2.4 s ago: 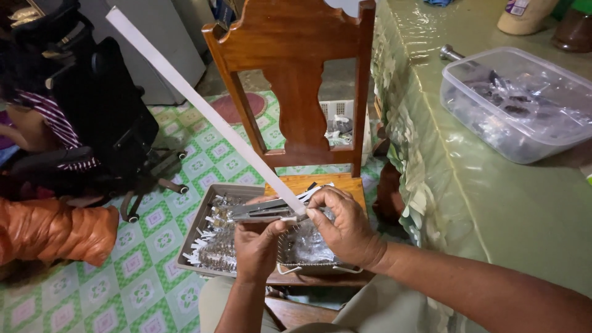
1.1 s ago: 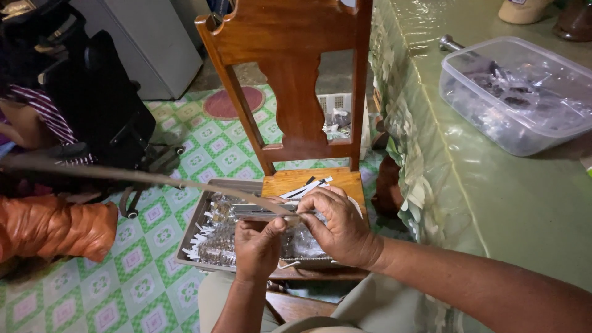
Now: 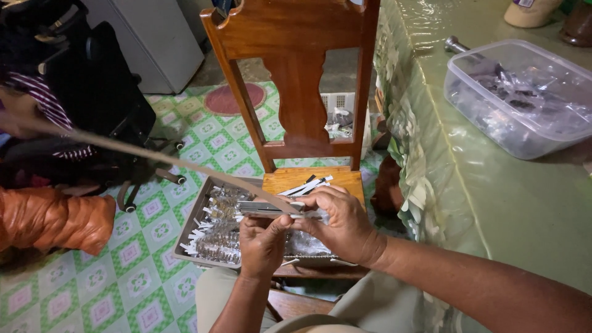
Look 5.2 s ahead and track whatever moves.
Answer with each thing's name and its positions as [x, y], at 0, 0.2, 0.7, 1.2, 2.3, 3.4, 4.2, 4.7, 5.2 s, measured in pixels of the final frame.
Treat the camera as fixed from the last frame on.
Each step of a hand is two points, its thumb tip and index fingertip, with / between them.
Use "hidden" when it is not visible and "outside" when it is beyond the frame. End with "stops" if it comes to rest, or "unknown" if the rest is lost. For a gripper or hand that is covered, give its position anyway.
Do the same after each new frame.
metal stapler: [270, 210] [270, 212] [262, 199] [233, 196] [277, 215] hidden hidden [293, 211] [295, 211]
long white cardboard strip: [148, 154] [148, 151] [198, 116] [270, 113] [300, 121] [295, 112] [294, 109] [300, 105] [299, 107]
left hand: [287, 219]/[285, 207] [289, 220]/[283, 213] [285, 204]/[274, 190] [250, 196]/[240, 187] [287, 225]/[292, 217] [324, 240]/[323, 231] [313, 237]/[310, 232] [305, 223]/[303, 221] [309, 223]/[303, 219]
right hand: [292, 225]/[296, 206] [292, 225]/[298, 207] [305, 211]/[298, 185] [311, 198]/[312, 186] [322, 177]/[323, 168] [321, 176]/[324, 167] [325, 176]/[327, 168] stops

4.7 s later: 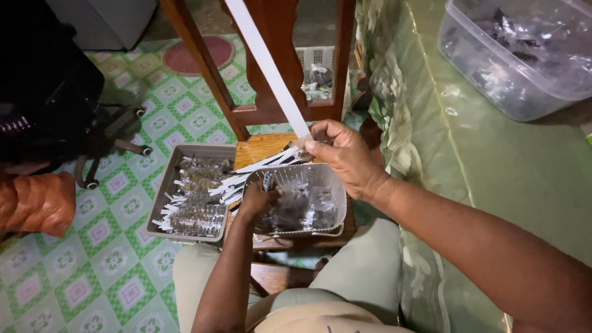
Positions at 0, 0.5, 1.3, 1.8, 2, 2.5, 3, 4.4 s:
metal stapler: [267, 183] [270, 184] [251, 172] [214, 174] [240, 189] [246, 184] [213, 186] [240, 164]
long white cardboard strip: [265, 60] [263, 63] [181, 67] [201, 45] [221, 45] [200, 50] [202, 56] [167, 84]
small clear packet of dark contents: hidden hidden [283, 181] [289, 168] [288, 169] [283, 173] [283, 170] [286, 177]
left hand: [281, 195]/[279, 193] [285, 196]/[279, 191] [273, 171]/[270, 170] [248, 164]/[243, 159] [275, 181]/[258, 163] [278, 174]/[272, 172] [251, 178]/[249, 176] [274, 169]/[264, 166]
right hand: [303, 144]/[304, 135] [301, 144]/[303, 134] [296, 171]/[302, 165] [291, 166]/[290, 159] [292, 160]/[293, 154] [291, 166]/[291, 159] [292, 159]/[290, 153] [296, 163]/[281, 156]

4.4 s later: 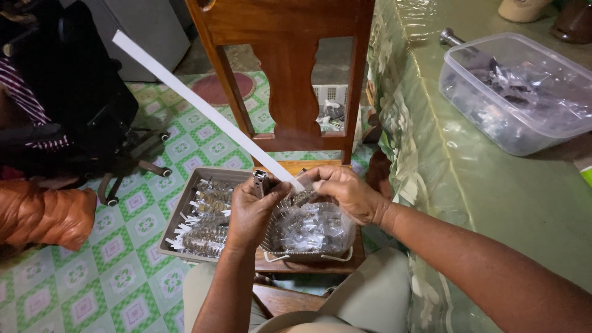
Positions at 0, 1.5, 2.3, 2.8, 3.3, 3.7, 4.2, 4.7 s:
metal stapler: [262, 182] [255, 182] [259, 197] [239, 180] [242, 181] [252, 182] [264, 183] [264, 184]
long white cardboard strip: [209, 112] [210, 108] [247, 101] [235, 98] [221, 97] [196, 106] [181, 114] [166, 128]
left hand: [291, 188]/[283, 185] [284, 182]/[282, 183] [248, 190]/[256, 186] [234, 180]/[233, 165] [247, 187]/[251, 173] [268, 190]/[267, 173] [281, 187]/[275, 177] [279, 187]/[274, 183]
right hand: [312, 183]/[298, 177] [304, 183]/[302, 175] [309, 178]/[310, 174] [306, 178]/[307, 174] [306, 179]/[306, 172] [302, 179]/[301, 172] [299, 186]/[298, 178] [300, 187]/[297, 181]

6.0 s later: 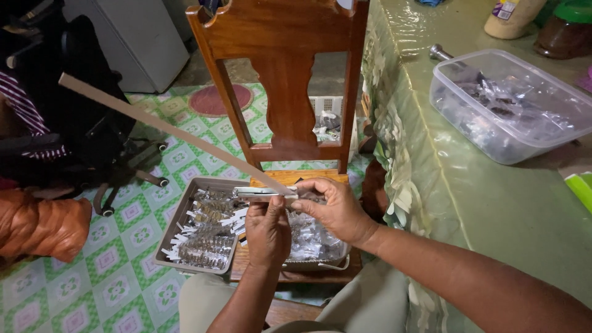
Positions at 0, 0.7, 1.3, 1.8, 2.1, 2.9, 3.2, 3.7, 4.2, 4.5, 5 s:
metal stapler: [265, 194] [246, 196] [290, 216] [282, 219] [280, 215] [272, 206] [261, 198] [260, 200] [249, 200] [266, 205] [266, 208]
long white cardboard strip: [176, 132] [251, 119] [252, 120] [244, 117] [249, 118] [270, 120] [257, 132] [250, 144] [251, 137] [255, 138] [249, 138]
small clear packet of dark contents: hidden hidden hidden hidden hidden [297, 214] [290, 204] [288, 203] [290, 188] [292, 194] [294, 196]
left hand: [278, 196]/[274, 197] [257, 193]/[257, 183] [302, 226]/[294, 221] [285, 235]/[286, 233] [283, 234]/[283, 233] [289, 215]/[287, 208] [279, 202]/[277, 197] [277, 192]/[273, 187] [276, 199]/[270, 189] [290, 202]/[286, 194] [288, 204]/[287, 202]
right hand: [294, 203]/[293, 186] [303, 193]/[302, 176] [313, 189]/[312, 174] [314, 187]/[313, 173] [315, 187]/[314, 173] [320, 181]/[310, 172] [311, 191]/[305, 187] [300, 205]/[301, 194] [303, 192]/[305, 189] stops

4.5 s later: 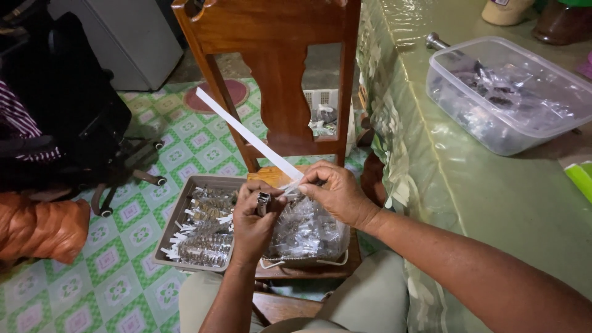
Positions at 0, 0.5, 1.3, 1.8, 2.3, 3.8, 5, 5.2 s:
metal stapler: [263, 203] [262, 206] [251, 191] [254, 195] [260, 197] [252, 200] [252, 193] [255, 194]
long white cardboard strip: [250, 135] [243, 136] [197, 148] [204, 149] [212, 150] [229, 142] [189, 151] [188, 153]
small clear packet of dark contents: [289, 191] [290, 193] [293, 198] [298, 201] [298, 204] [300, 200] [294, 200] [294, 201]
left hand: [287, 199]/[282, 191] [285, 201]/[283, 199] [276, 196]/[274, 191] [282, 194]/[278, 191] [290, 196]/[285, 195] [249, 190]/[254, 185] [269, 193]/[259, 179] [275, 190]/[262, 177]
right hand: [299, 188]/[301, 184] [297, 190]/[299, 184] [304, 189]/[288, 173] [303, 183]/[288, 182] [298, 196]/[294, 188] [301, 184]/[298, 179] [296, 192]/[294, 188] [295, 193]/[293, 190]

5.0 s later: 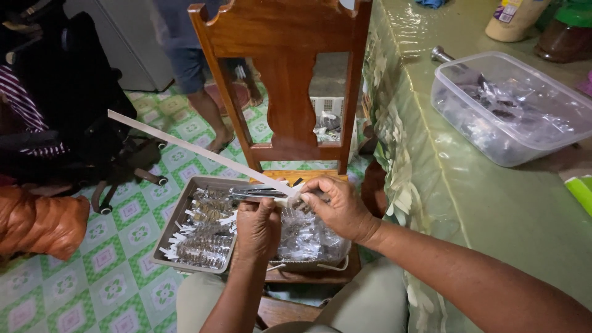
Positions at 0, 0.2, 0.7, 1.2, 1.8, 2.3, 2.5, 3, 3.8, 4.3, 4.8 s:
metal stapler: [259, 194] [262, 196] [264, 197] [262, 199] [260, 198] [261, 197] [264, 198] [261, 195] [247, 193] [262, 199] [287, 219]
long white cardboard strip: [200, 151] [199, 152] [183, 165] [190, 154] [187, 157] [185, 155] [189, 158] [200, 142] [275, 122] [277, 115] [278, 116]
small clear packet of dark contents: [301, 203] [300, 204] [307, 203] [307, 199] [308, 200] [309, 200] [310, 201] [308, 198] [315, 196] [318, 195] [319, 195]
left hand: [276, 195]/[266, 181] [282, 192]/[269, 179] [283, 195]/[275, 193] [276, 192]/[272, 198] [275, 195]/[269, 195] [279, 195]/[274, 192] [283, 198]/[278, 194] [274, 189]/[270, 188] [260, 191]/[253, 189] [276, 201]/[269, 198] [296, 229]/[295, 223]
right hand: [303, 195]/[301, 191] [302, 196]/[300, 193] [300, 197]/[297, 194] [298, 201]/[298, 189] [299, 200]/[299, 194] [293, 210]/[295, 186] [294, 208]/[295, 193] [298, 207]/[291, 185] [312, 178]/[310, 172] stops

